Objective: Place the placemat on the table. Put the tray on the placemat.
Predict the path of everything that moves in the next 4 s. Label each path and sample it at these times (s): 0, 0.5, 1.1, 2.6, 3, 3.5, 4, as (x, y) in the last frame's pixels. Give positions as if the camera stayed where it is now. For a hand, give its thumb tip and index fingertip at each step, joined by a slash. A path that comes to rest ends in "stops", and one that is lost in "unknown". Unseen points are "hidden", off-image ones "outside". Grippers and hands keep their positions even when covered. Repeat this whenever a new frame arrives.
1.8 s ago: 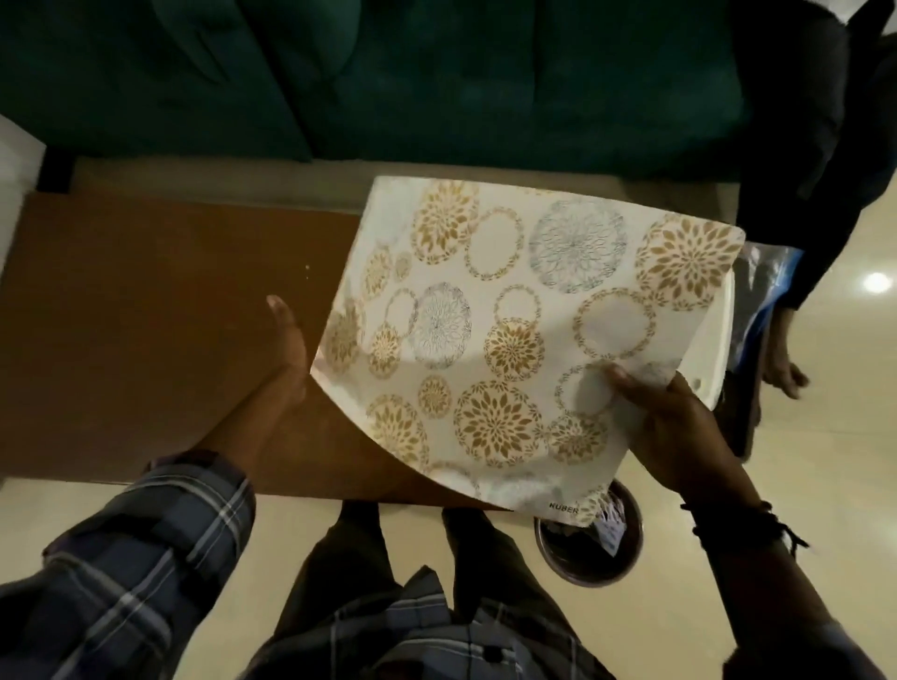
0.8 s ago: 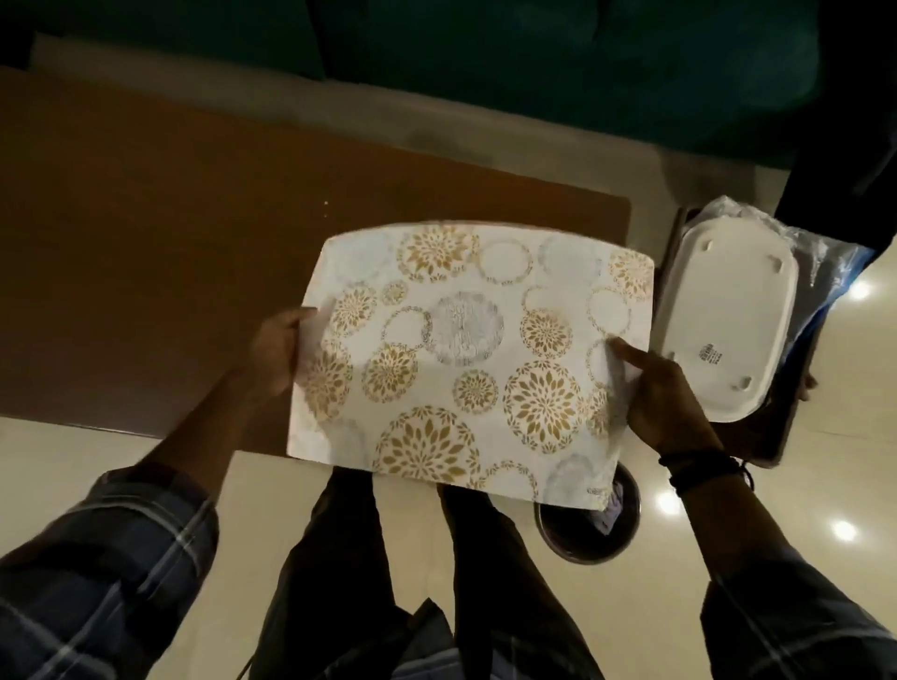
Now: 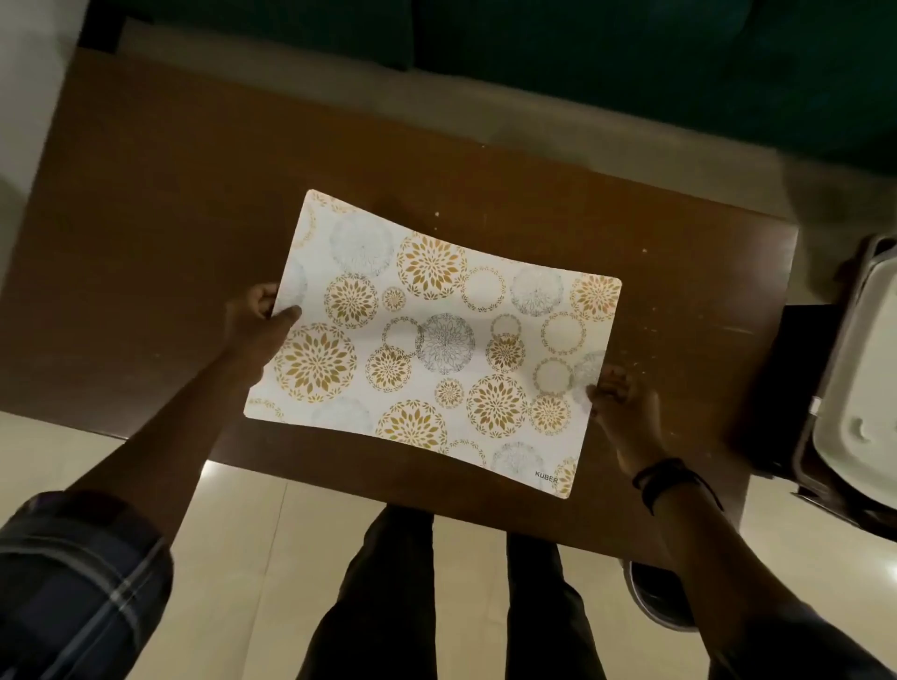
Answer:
leaf-patterned serving tray: (866, 379) (866, 379) (866, 379) (784, 384) (665, 422) (549, 401) (447, 368)
left hand: (297, 309)/(282, 291) (355, 370)/(331, 307) (480, 363)/(452, 313) (698, 324)/(695, 334) (601, 363)/(622, 351) (448, 348)/(448, 344) (336, 345)/(320, 329)
right hand: (586, 389)/(590, 373) (517, 415)/(536, 359) (625, 414)/(695, 373) outside (881, 482)/(870, 458) (710, 452)/(696, 431) (575, 393)/(564, 391)

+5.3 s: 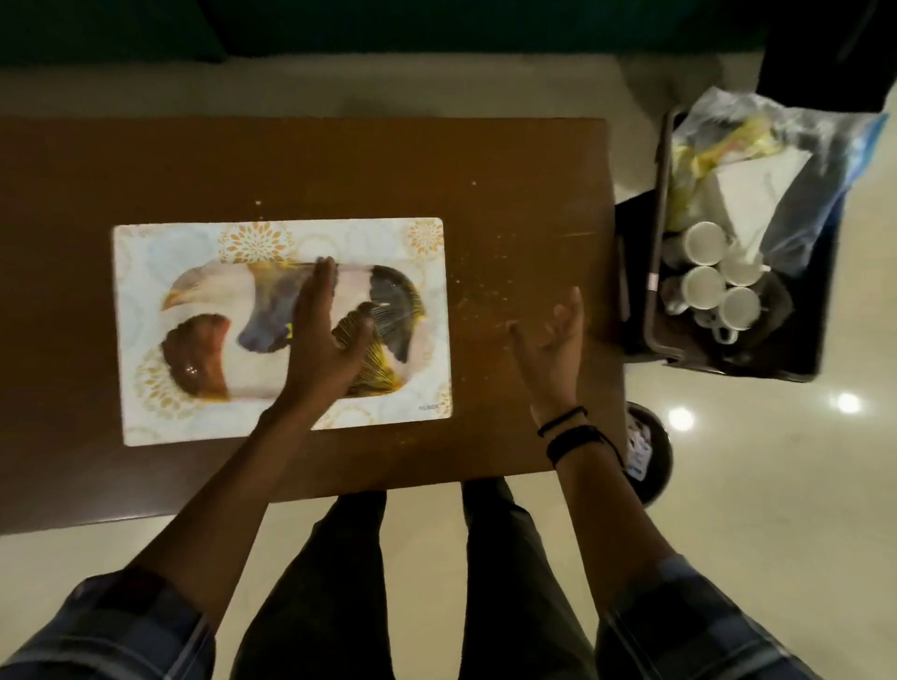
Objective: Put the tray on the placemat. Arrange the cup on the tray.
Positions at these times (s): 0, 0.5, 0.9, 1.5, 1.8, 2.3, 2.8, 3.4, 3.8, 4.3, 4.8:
small white cup: (702, 244) (702, 244) (700, 243) (640, 228) (515, 271) (279, 363) (243, 373) (271, 375) stops
small white cup: (699, 289) (699, 289) (692, 287) (688, 286) (632, 286) (382, 351) (323, 369) stops
left hand: (371, 319)/(330, 266) (647, 286)/(660, 220) (691, 258)/(711, 217) (651, 263)/(635, 208) (540, 302)/(519, 224) (310, 368)/(266, 340) (268, 357)/(203, 351) (257, 358)/(239, 368) (290, 333)/(263, 320) (518, 297)/(514, 272) (692, 296)/(714, 250)
right hand: (509, 325)/(573, 293) (681, 305)/(726, 289) (675, 298)/(725, 271) (676, 292)/(714, 262) (607, 293)/(651, 268) (357, 377)/(379, 322) (318, 391)/(320, 342) (307, 398)/(320, 338) (366, 370)/(405, 319) (585, 331)/(644, 309) (716, 310)/(760, 296)

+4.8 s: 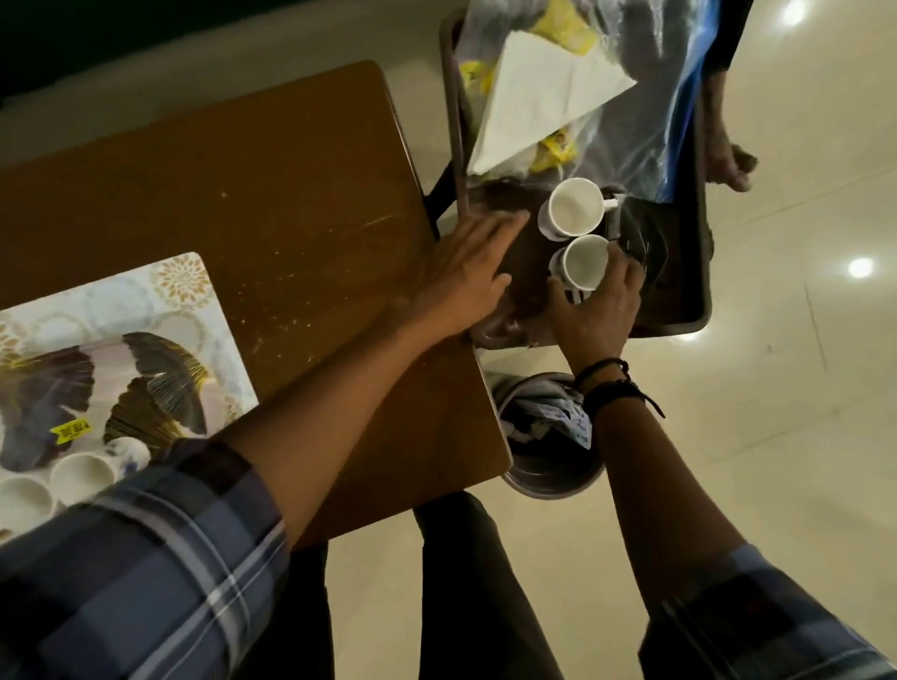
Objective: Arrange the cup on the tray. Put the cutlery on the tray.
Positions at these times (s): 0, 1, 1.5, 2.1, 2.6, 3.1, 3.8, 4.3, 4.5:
small white cup: (573, 208) (393, 261) (68, 413) (14, 437) (6, 424) outside outside stops
small white cup: (584, 264) (493, 307) (200, 397) (84, 421) (79, 417) (69, 425) (62, 428) stops
left hand: (509, 273)/(521, 205) (398, 301)/(374, 226) (48, 460)/outside outside outside outside (175, 383)/(168, 319) (390, 333)/(385, 268) (409, 327)/(403, 266)
right hand: (553, 279)/(608, 245) (440, 335)/(503, 291) (116, 467)/(138, 385) (71, 439)/outside (77, 439)/(11, 397) (80, 446)/(24, 393) (286, 360)/(360, 283) (602, 267)/(679, 250) (616, 262)/(649, 250)

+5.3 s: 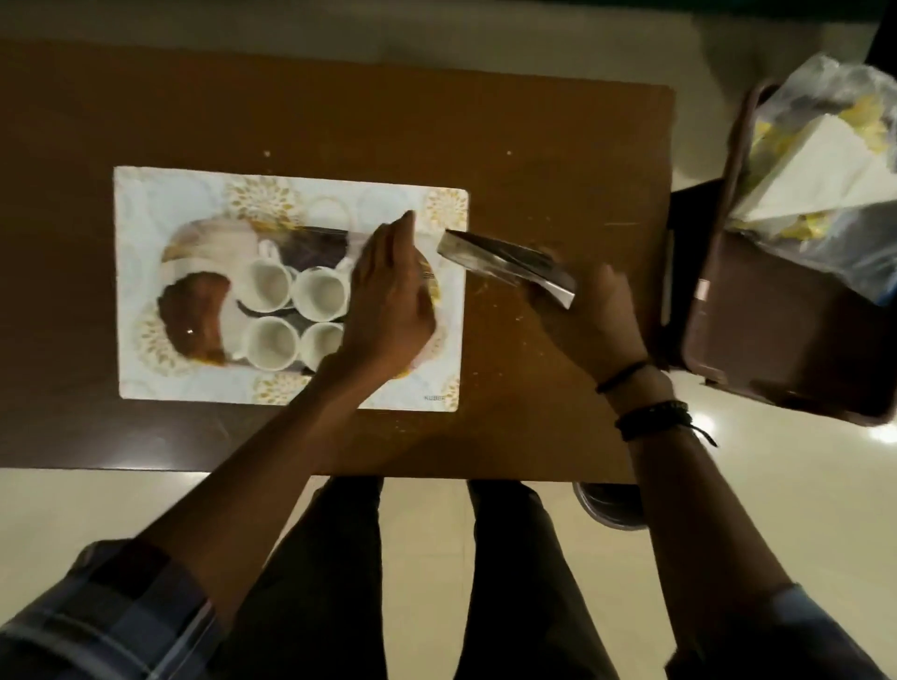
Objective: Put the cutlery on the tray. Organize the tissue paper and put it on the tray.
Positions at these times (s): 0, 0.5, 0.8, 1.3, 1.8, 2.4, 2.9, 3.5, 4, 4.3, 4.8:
shiny metal napkin holder: (507, 266) (297, 227) (284, 243) (324, 249) (324, 249) (324, 249) (324, 249) (324, 249) hidden hidden hidden
folded white tissue papers: (820, 171) (820, 171) (820, 171) (820, 171) (820, 171) (818, 174) (669, 225) outside outside outside outside
left hand: (414, 286)/(393, 214) (265, 269)/(248, 246) (243, 270)/(233, 250) (336, 264)/(315, 219) (588, 288)/(571, 240) (637, 327)/(628, 290) (527, 340)/(509, 321) outside unknown
right hand: (516, 280)/(519, 244) (299, 235)/(292, 200) (288, 248)/(279, 217) (399, 237)/(430, 192) (766, 254)/(769, 258) (773, 204)/(765, 215) (691, 270)/(679, 252) outside outside outside outside

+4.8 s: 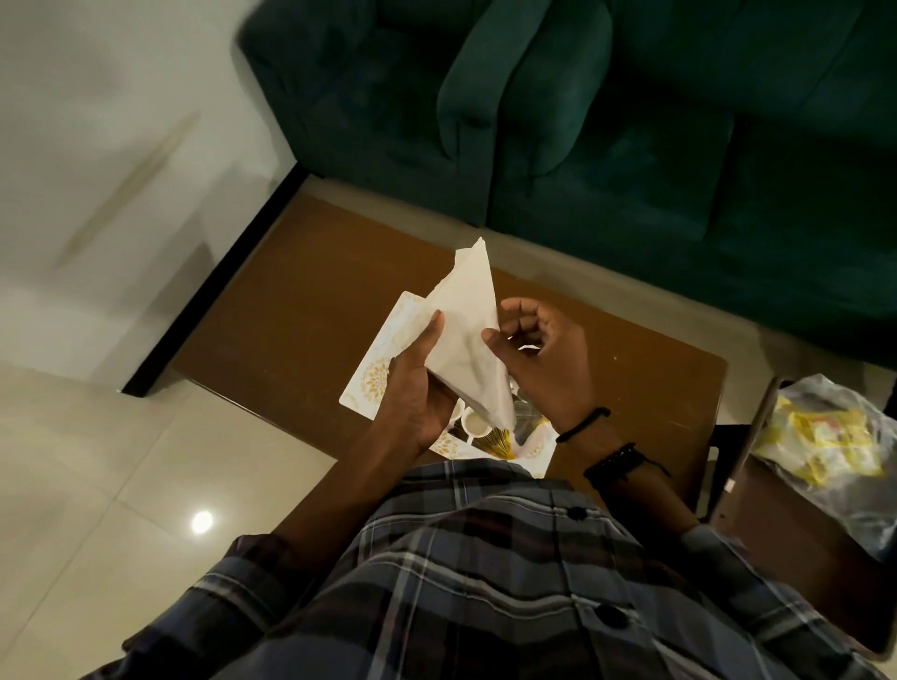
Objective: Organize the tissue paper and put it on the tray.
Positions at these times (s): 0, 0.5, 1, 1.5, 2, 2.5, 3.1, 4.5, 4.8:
folded white tissue papers: (467, 334) (468, 341) (468, 307) (472, 332) (463, 340) (480, 334) stops
left hand: (441, 317)/(448, 309) (449, 332)/(452, 324) (466, 315)/(484, 313) (471, 329)/(479, 325) (445, 331)/(454, 329) (469, 339)/(474, 327) (466, 345)/(471, 334) (483, 350)/(482, 345) (480, 343)/(475, 339)
right hand: (487, 329)/(498, 310) (474, 349)/(481, 328) (468, 352)/(476, 313) (484, 347)/(482, 320) (519, 339)/(518, 324) (483, 345)/(482, 320) (493, 353)/(498, 311) (503, 345)/(500, 326) (491, 356)/(516, 318)

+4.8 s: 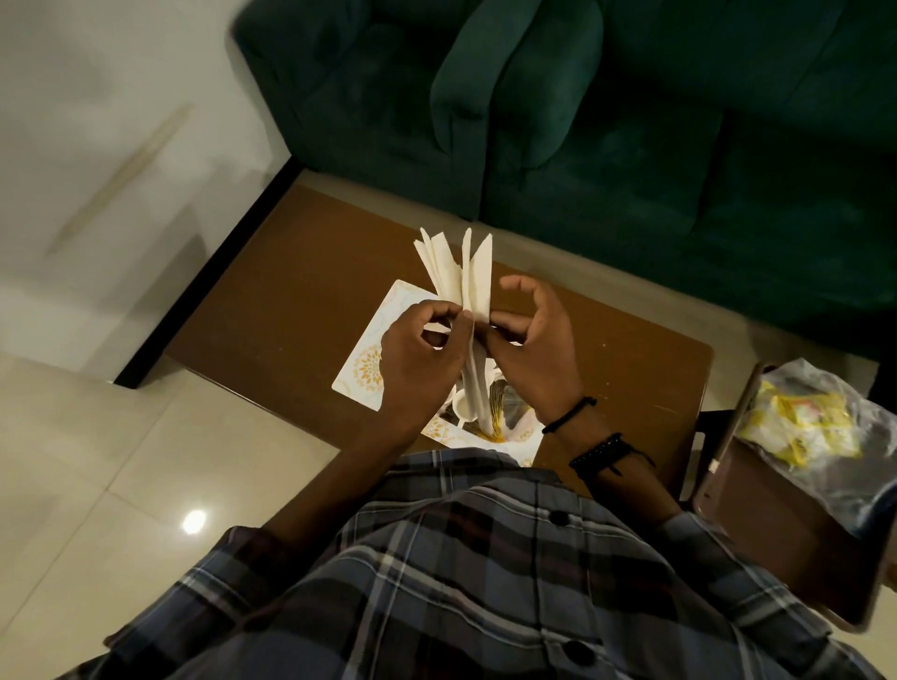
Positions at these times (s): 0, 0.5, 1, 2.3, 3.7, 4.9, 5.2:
folded white tissue papers: (469, 308) (471, 308) (472, 307) (484, 323) (455, 336) (443, 345) (452, 354)
left hand: (466, 311)/(462, 309) (471, 313)/(465, 309) (454, 315)/(461, 309) (448, 317)/(424, 299) (454, 288)/(478, 312) (428, 278)/(438, 281) (422, 291)/(431, 299)
right hand: (477, 325)/(501, 289) (485, 318)/(474, 300) (497, 319)/(498, 300) (509, 309)/(517, 293) (487, 331)/(477, 300) (481, 358)/(468, 366) (503, 349)/(497, 342)

